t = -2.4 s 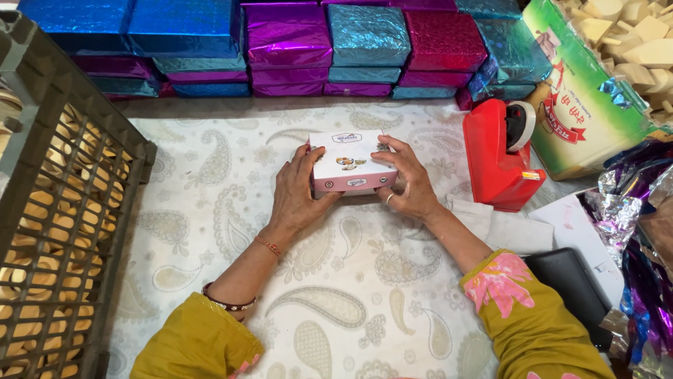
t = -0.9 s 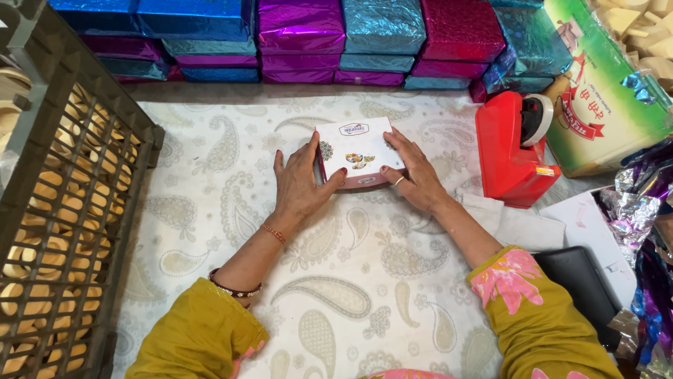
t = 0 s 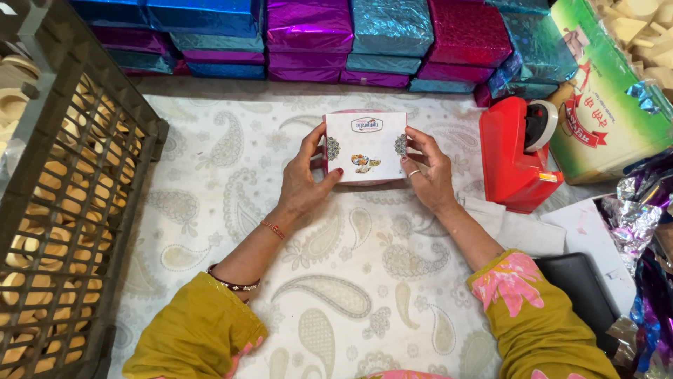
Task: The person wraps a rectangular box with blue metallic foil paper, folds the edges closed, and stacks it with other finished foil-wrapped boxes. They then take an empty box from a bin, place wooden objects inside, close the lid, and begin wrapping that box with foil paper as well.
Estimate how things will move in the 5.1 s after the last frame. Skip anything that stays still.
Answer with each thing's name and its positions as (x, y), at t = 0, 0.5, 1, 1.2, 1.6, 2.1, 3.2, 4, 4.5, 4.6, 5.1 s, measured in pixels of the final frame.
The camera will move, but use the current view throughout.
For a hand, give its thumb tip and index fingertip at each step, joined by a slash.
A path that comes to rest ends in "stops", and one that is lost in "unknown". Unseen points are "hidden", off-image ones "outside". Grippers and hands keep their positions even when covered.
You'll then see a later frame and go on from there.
left hand: (340, 173)/(324, 122) (337, 177)/(311, 116) (338, 179)/(320, 121) (338, 177)/(321, 126) (336, 169)/(322, 142) (336, 168)/(320, 139) (333, 167)/(338, 143) (347, 185)/(344, 147) (350, 185)/(346, 146) (350, 184)/(346, 145) (366, 197)/(374, 170)
right hand: (404, 159)/(407, 129) (402, 157)/(405, 128) (400, 157)/(400, 134) (400, 156)/(400, 136) (400, 154)/(404, 141) (387, 163)/(391, 132) (368, 184)/(372, 146) (368, 181)/(371, 145) (372, 181)/(373, 146) (371, 182)/(374, 146) (359, 222)/(349, 201)

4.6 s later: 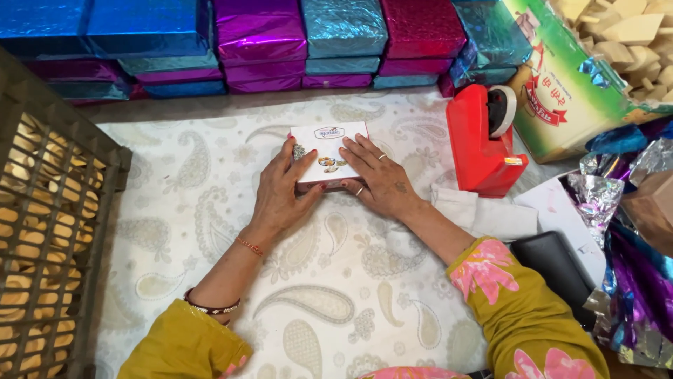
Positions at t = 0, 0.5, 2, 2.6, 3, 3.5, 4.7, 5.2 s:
brown rectangular block: (652, 208) (652, 208) (652, 208) (652, 208) (652, 208) (652, 208) (671, 203) (659, 208)
left hand: (322, 190)/(314, 153) (338, 202)/(342, 175) (329, 196)/(319, 153) (327, 198)/(320, 156) (330, 200)/(322, 158) (326, 199)/(320, 161) (324, 198)/(319, 160) (322, 194)/(316, 159)
right hand: (343, 186)/(342, 150) (336, 227)/(324, 207) (326, 217)/(321, 171) (332, 224)/(325, 192) (342, 201)/(332, 175) (379, 230)/(354, 207) outside (636, 241)/outside

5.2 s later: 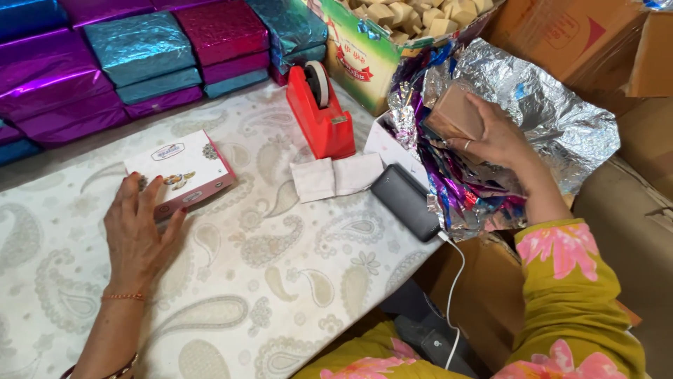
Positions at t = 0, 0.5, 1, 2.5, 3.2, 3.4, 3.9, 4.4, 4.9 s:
blue and silver foil sheet: (542, 114) (542, 114) (525, 117) (509, 71) (450, 128) (448, 126) (443, 136) (442, 143) (428, 138)
brown rectangular block: (459, 118) (464, 119) (484, 121) stops
left hand: (183, 212)/(158, 180) (217, 211)/(206, 178) (224, 213)/(211, 183) (225, 213)/(216, 189) (371, 211)/(362, 147) (389, 192)/(390, 154) (382, 185)/(389, 175) (372, 179)/(378, 170) (347, 165)/(350, 160)
right hand: (451, 148)/(470, 95) (451, 139)/(471, 97) (532, 100)/(560, 74) outside (385, 185)/(378, 153) (397, 181)/(396, 153) (489, 162)/(486, 133) (532, 151)/(528, 134) (571, 143)/(564, 132)

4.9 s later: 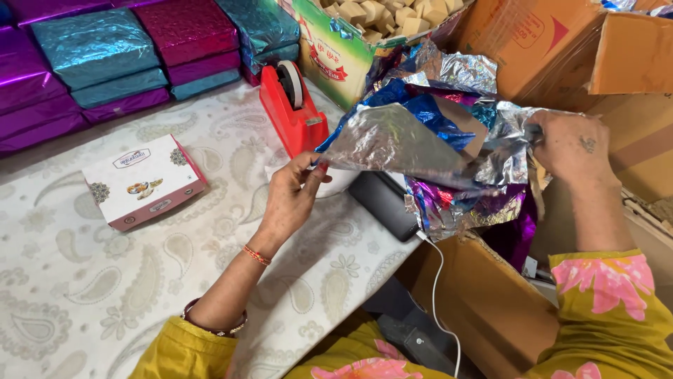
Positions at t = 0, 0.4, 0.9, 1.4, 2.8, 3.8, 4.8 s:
blue and silver foil sheet: (402, 139) (390, 155) (387, 175) (376, 179) (339, 171) (275, 207) (178, 278)
left hand: (324, 169)/(327, 163) (298, 166)/(310, 162) (343, 201)/(299, 152) (302, 190)/(280, 156) (250, 167)/(219, 129) (157, 155)/(118, 118) (67, 269)/(49, 249)
right hand: (542, 138)/(535, 128) (454, 148)/(452, 125) (391, 205)/(379, 183) (429, 109)/(417, 80) (415, 104)/(410, 101) (420, 103)/(415, 99) (362, 113)/(362, 90)

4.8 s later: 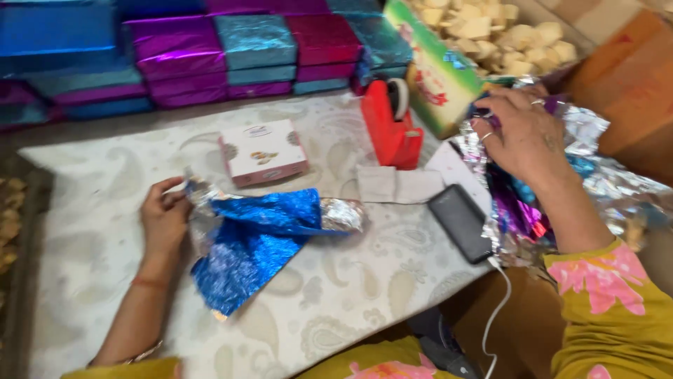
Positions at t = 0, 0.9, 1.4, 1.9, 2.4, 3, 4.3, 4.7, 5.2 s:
white and pink cardboard box: (263, 153) (266, 147) (335, 128) (333, 127) (332, 124) (334, 127) (323, 127) stops
blue and silver foil sheet: (263, 234) (251, 244) (259, 243) (257, 245) (260, 244) (260, 240) (246, 225) (240, 217) (252, 209)
left hand: (189, 199)/(182, 180) (189, 202)/(188, 183) (190, 201)/(188, 183) (186, 203)/(186, 183) (186, 203)/(185, 182) (185, 204)/(184, 182) (171, 197)/(161, 179) (210, 205)/(165, 167) (193, 200)/(176, 176)
right hand: (477, 126)/(482, 105) (243, 185)/(228, 159) (308, 154)/(302, 128) (307, 154)/(300, 127) (304, 152)/(300, 123) (306, 152)/(302, 123) (278, 182)/(272, 176) (285, 173)/(279, 170) (298, 152)/(295, 147)

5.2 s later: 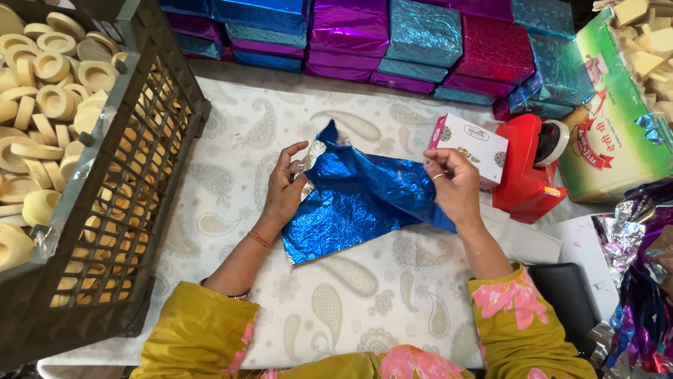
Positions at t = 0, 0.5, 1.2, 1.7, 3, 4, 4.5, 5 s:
blue and silver foil sheet: (360, 200) (371, 196) (361, 202) (350, 199) (390, 221) (384, 252) (380, 263) (378, 259)
left hand: (312, 171)/(307, 144) (303, 173)/(306, 149) (305, 172)/(312, 167) (300, 169)/(306, 158) (344, 215)/(350, 180) (394, 161)/(403, 155) (425, 193)/(414, 181) (392, 163)/(397, 154)
right hand: (425, 162)/(424, 156) (462, 145)/(465, 138) (470, 159)/(439, 155) (417, 210)/(420, 194) (442, 176)/(439, 166) (452, 197)/(453, 180) (436, 197)/(440, 185) (441, 195)/(448, 184)

